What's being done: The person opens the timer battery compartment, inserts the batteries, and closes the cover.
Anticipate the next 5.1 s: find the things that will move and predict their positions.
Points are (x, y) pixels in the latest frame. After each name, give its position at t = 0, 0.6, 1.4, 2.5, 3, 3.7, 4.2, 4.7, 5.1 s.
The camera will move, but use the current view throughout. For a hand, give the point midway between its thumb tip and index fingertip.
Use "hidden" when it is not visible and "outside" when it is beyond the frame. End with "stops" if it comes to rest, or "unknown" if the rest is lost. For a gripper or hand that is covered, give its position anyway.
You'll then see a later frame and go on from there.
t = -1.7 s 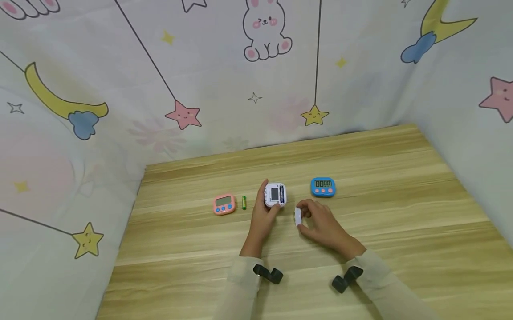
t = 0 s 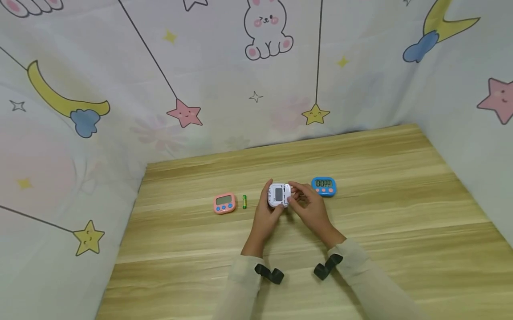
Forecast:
white digital timer: (279, 195) (279, 196) (281, 196) (281, 195) (281, 195) (280, 193) (280, 191) (281, 190) (284, 185)

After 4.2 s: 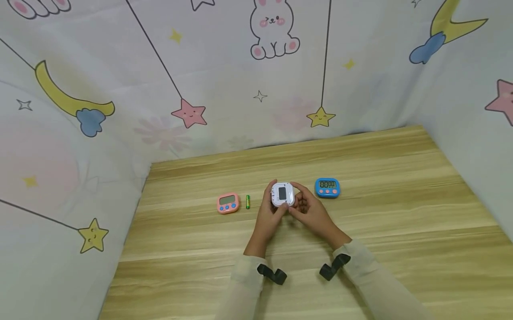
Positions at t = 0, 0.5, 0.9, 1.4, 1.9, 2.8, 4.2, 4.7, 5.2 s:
white digital timer: (283, 194) (284, 192) (288, 188) (290, 188) (289, 184) (284, 185) (284, 192) stops
left hand: (276, 190) (276, 189) (277, 189) (277, 191) (276, 189) (271, 188) (226, 195) stops
right hand: (284, 195) (286, 194) (291, 193) (294, 196) (293, 185) (289, 182) (289, 192) stops

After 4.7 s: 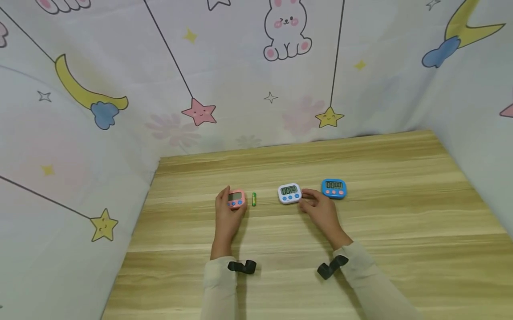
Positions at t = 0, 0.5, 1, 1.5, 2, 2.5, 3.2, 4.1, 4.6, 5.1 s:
pink digital timer: (236, 200) (236, 200) (234, 198) (235, 194) (250, 192) (280, 198) (285, 202) (281, 200) (283, 201) (287, 203)
left hand: (234, 193) (234, 194) (232, 192) (233, 188) (250, 189) (277, 195) (282, 199) (275, 199) (280, 199) (285, 201)
right hand: (295, 194) (295, 195) (295, 194) (296, 193) (293, 191) (286, 196) (284, 198) (289, 195) stops

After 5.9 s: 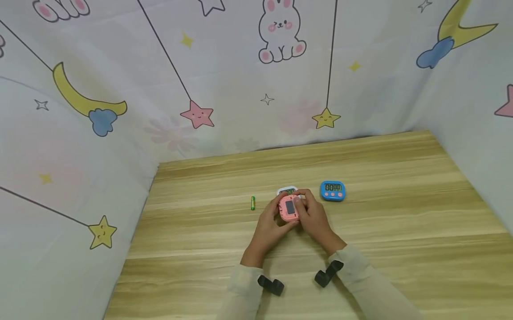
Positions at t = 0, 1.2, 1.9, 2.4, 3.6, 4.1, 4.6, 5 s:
pink digital timer: (290, 208) (291, 210) (291, 209) (289, 207) (270, 198) (257, 194) (243, 191) (240, 190)
pink battery cover: (298, 206) (300, 210) (301, 208) (300, 207) (292, 234) stops
left hand: (287, 205) (288, 208) (289, 206) (285, 204) (266, 195) (254, 192) (240, 189) (237, 188)
right hand: (289, 196) (288, 197) (293, 195) (294, 195) (282, 222) (283, 221) (278, 217) (262, 209)

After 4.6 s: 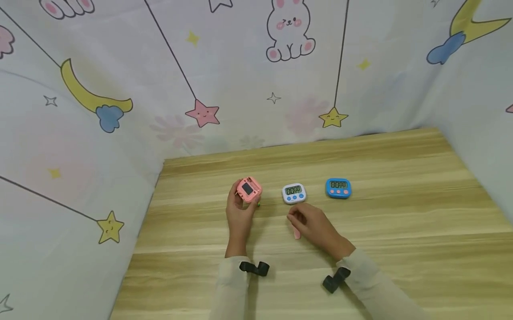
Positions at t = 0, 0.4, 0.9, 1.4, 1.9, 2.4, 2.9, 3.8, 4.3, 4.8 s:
pink digital timer: (248, 189) (246, 189) (245, 189) (244, 189) (244, 189) (246, 189) (251, 191) (269, 200) stops
green battery: (258, 200) (258, 200) (258, 200) (259, 199) (259, 200) (263, 201) (277, 202) stops
left hand: (246, 187) (243, 186) (241, 187) (240, 187) (241, 186) (243, 186) (247, 188) (267, 198) stops
right hand: (284, 215) (267, 207) (253, 199) (253, 198) (254, 200) (257, 202) (270, 204) (270, 201) (271, 199) (274, 197)

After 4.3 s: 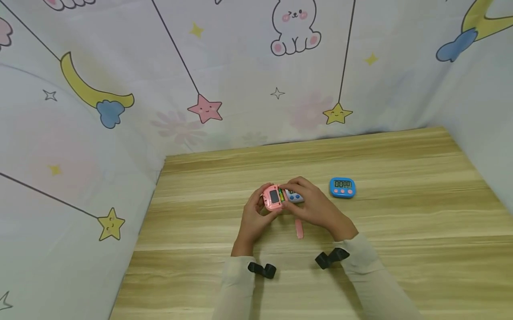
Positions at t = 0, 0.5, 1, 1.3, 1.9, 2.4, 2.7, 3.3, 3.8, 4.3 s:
right hand: (276, 195) (279, 194) (278, 196) (277, 196) (277, 196) (279, 195) (279, 194) (280, 195) (282, 202) (291, 220)

